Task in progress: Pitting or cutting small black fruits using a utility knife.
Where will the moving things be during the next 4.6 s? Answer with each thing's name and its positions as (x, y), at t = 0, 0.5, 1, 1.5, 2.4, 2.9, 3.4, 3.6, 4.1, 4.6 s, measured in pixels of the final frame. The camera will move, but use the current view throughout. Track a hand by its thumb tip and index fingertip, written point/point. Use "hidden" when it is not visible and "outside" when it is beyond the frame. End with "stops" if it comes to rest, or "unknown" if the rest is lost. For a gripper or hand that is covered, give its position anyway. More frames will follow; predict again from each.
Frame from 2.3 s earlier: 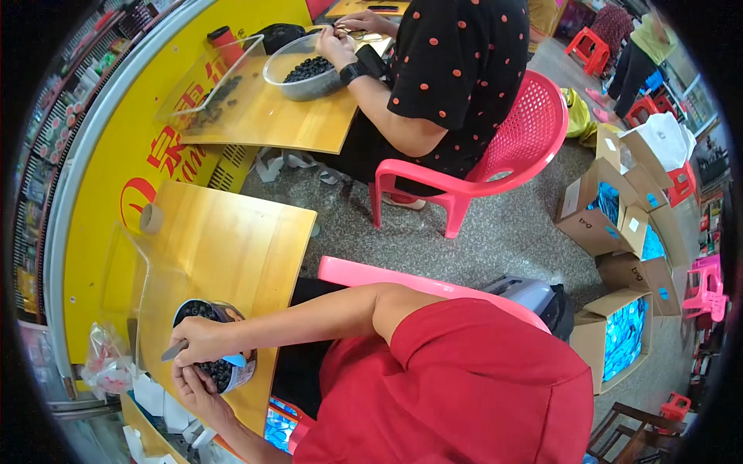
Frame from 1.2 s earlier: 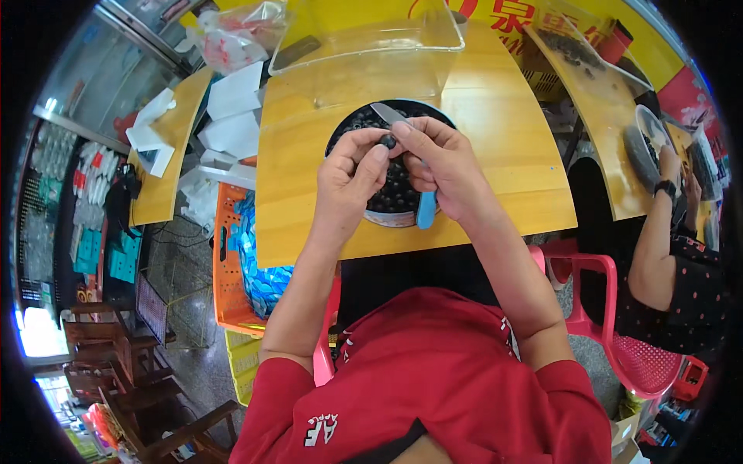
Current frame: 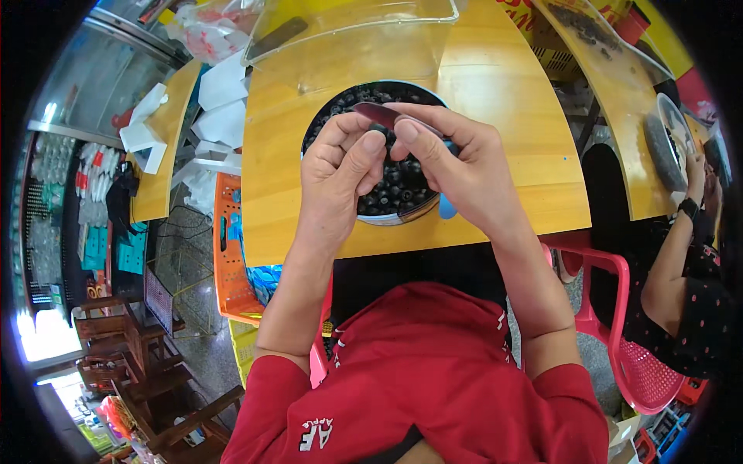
blue-handled knife: (425, 138) (411, 139) (420, 133) (434, 137) (464, 139) (436, 148) (432, 147) (430, 146) (423, 153) (426, 161)
small black fruit: (381, 135) (368, 134) (371, 138) (314, 140) hidden hidden hidden hidden hidden hidden
left hand: (373, 133)/(376, 123) (365, 139)/(364, 123) (366, 148)/(371, 131) (294, 139)/(323, 137) (368, 154)/(363, 145) (378, 158)/(371, 139) (387, 159)/(383, 136) (383, 157)/(380, 137) (375, 155)/(375, 138) (375, 157)/(373, 136)
right hand: (407, 125)/(390, 106) (389, 130)/(376, 125) (396, 117)/(384, 118) (419, 112)/(393, 121) (441, 124)/(425, 128) (409, 132)/(398, 135) (399, 137)/(402, 129) (401, 132)/(400, 129) (411, 141)/(392, 123) (409, 145)/(394, 150)

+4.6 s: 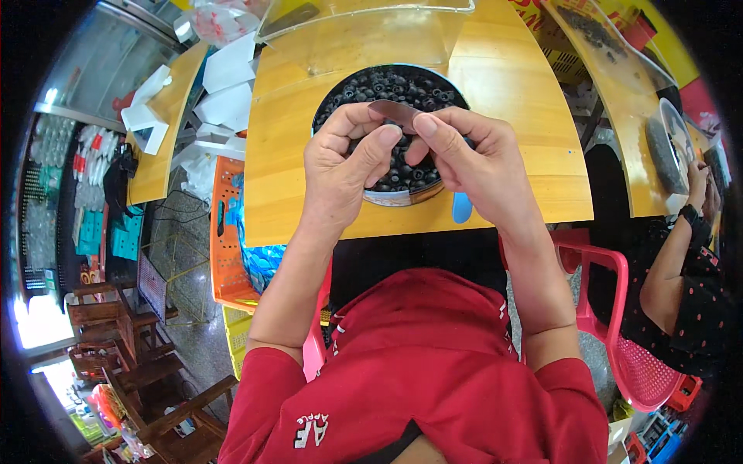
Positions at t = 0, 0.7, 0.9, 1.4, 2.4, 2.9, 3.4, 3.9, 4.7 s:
blue-handled knife: (441, 139) (436, 128) (434, 126) (432, 127) (435, 128) (436, 125) (509, 91) (493, 112) (465, 123)
small black fruit: (392, 125) (394, 126) (394, 125) (393, 126) (389, 124) (390, 125) (185, 269) hidden hidden
left hand: (391, 132)/(389, 113) (391, 133)/(391, 112) (389, 137)/(392, 115) (392, 136)/(394, 115) (381, 133)/(389, 120) (378, 134)/(390, 122) (170, 264)/(186, 269) (234, 285)/(224, 279) (372, 145)/(365, 133)
right hand: (426, 121)/(409, 127) (420, 121)/(403, 102) (419, 119)/(403, 99) (416, 115)/(396, 93) (415, 111)/(397, 95) (420, 116)/(399, 96) (500, 67)/(479, 60) (488, 71)/(461, 60) (456, 93)/(431, 89)

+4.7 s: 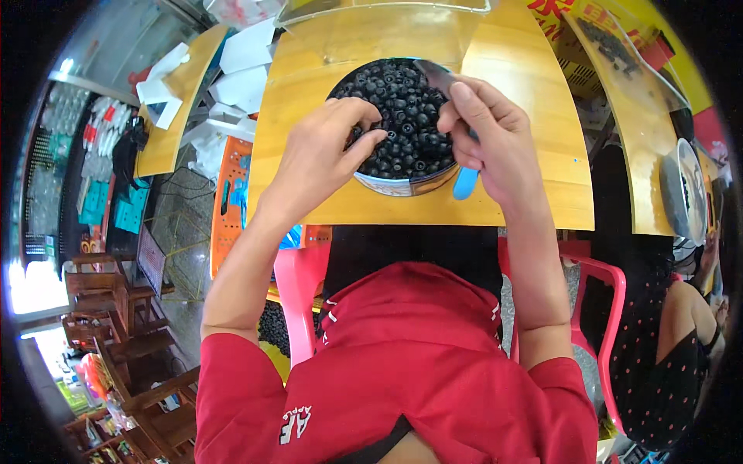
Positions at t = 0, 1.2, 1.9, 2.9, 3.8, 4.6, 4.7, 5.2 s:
blue-handled knife: (470, 118) (461, 117) (465, 118) (456, 118) (479, 110) (464, 114) (454, 121) (462, 119)
small black fruit: hidden (423, 117) (424, 115) (419, 107) (358, 90) hidden hidden hidden
small black fruit: hidden hidden hidden hidden hidden hidden (405, 125) (419, 117)
left hand: (378, 133)/(372, 121) (421, 133)/(422, 109) (419, 121)/(426, 109) (404, 113)/(415, 94) (345, 86)/(370, 83) (395, 138)/(388, 124) (399, 138)/(394, 121) (421, 126)/(421, 113)
right hand: (463, 88)/(440, 83) (440, 109)/(435, 99) (443, 106)/(434, 98) (450, 107)/(429, 95) (476, 89)/(449, 79) (444, 101)/(431, 96) (428, 109)/(423, 100) (439, 106)/(429, 92)

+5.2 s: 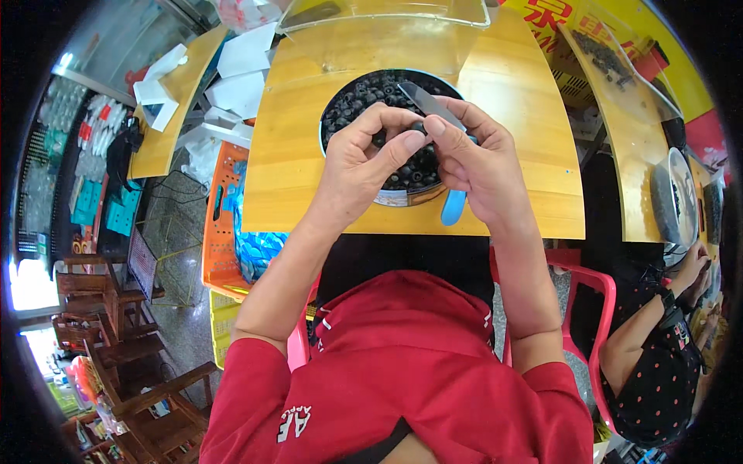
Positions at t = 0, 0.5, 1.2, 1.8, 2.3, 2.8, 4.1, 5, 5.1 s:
blue-handled knife: (460, 132) (453, 135) (488, 118) (477, 121) (473, 121) (457, 131) (462, 132) (448, 137) (445, 138)
small black fruit: (418, 129) (410, 127) (351, 119) hidden hidden hidden hidden hidden hidden
left hand: (420, 138)/(420, 125) (400, 130)/(405, 118) (353, 95)/(370, 95) (401, 156)/(391, 148) (403, 157)/(397, 146) (408, 141)/(397, 121) (416, 144)/(415, 126) (399, 135)/(408, 119) (398, 134)/(407, 118)
right hand: (438, 119)/(428, 105) (437, 128)/(417, 104) (478, 102)/(455, 84) (470, 102)/(448, 88) (464, 105)/(444, 103) (426, 125)/(421, 106) (431, 126)/(423, 110) (437, 126)/(418, 104) (433, 129)/(415, 105)

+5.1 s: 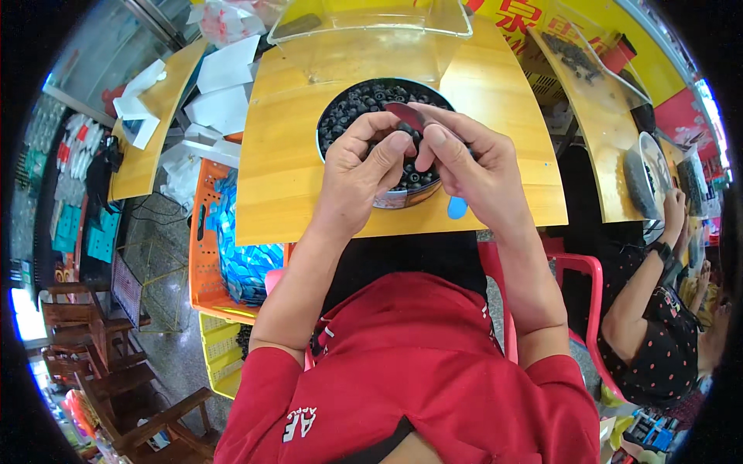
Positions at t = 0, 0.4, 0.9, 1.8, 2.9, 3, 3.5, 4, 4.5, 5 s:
blue-handled knife: (446, 138) (439, 139) (489, 138) (465, 145) (441, 143) (440, 139) (447, 134) (448, 137) (437, 142) (437, 144)
small black fruit: (405, 129) (399, 129) (345, 134) hidden hidden hidden hidden hidden hidden hidden
small black fruit: hidden hidden hidden hidden (414, 139) (411, 135) (407, 131) (407, 129) (398, 126) (392, 129)
left hand: (400, 137)/(407, 122) (391, 137)/(397, 119) (346, 98)/(366, 118) (400, 130)/(397, 127) (410, 147)/(414, 132) (401, 141)/(407, 129) (406, 141)/(406, 129) (402, 138)/(408, 124) (393, 130)/(401, 120) (385, 135)/(388, 119)
right hand: (436, 130)/(415, 109) (427, 128)/(405, 114) (481, 118)/(457, 106) (455, 125)/(436, 118) (428, 127)/(414, 117) (427, 126)/(413, 112) (426, 124)/(417, 109) (423, 125)/(416, 112) (427, 129)/(408, 109) (423, 124)/(403, 118)

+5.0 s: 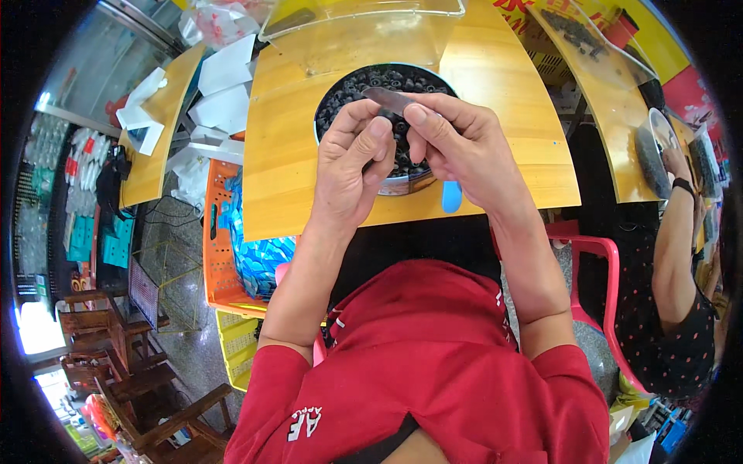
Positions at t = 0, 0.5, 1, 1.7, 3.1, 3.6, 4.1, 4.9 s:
blue-handled knife: (432, 128) (451, 125) (492, 93) (490, 110) (449, 118) (442, 122) (442, 126) (474, 121)
small black fruit: (384, 116) (283, 157) (228, 330) hidden hidden hidden hidden hidden
left hand: (377, 123)/(380, 106) (261, 143)/(288, 148) (218, 318)/(231, 320) (382, 158)/(392, 148) (403, 127)/(409, 114) (400, 124)/(404, 114) (398, 124)/(401, 112) (378, 139)/(369, 133)
right hand: (415, 108)/(395, 103) (444, 102)/(421, 93) (475, 70)/(449, 60) (486, 81)/(457, 72) (427, 105)/(408, 100) (430, 108)/(405, 98) (428, 109)/(404, 103) (467, 98)/(441, 91)

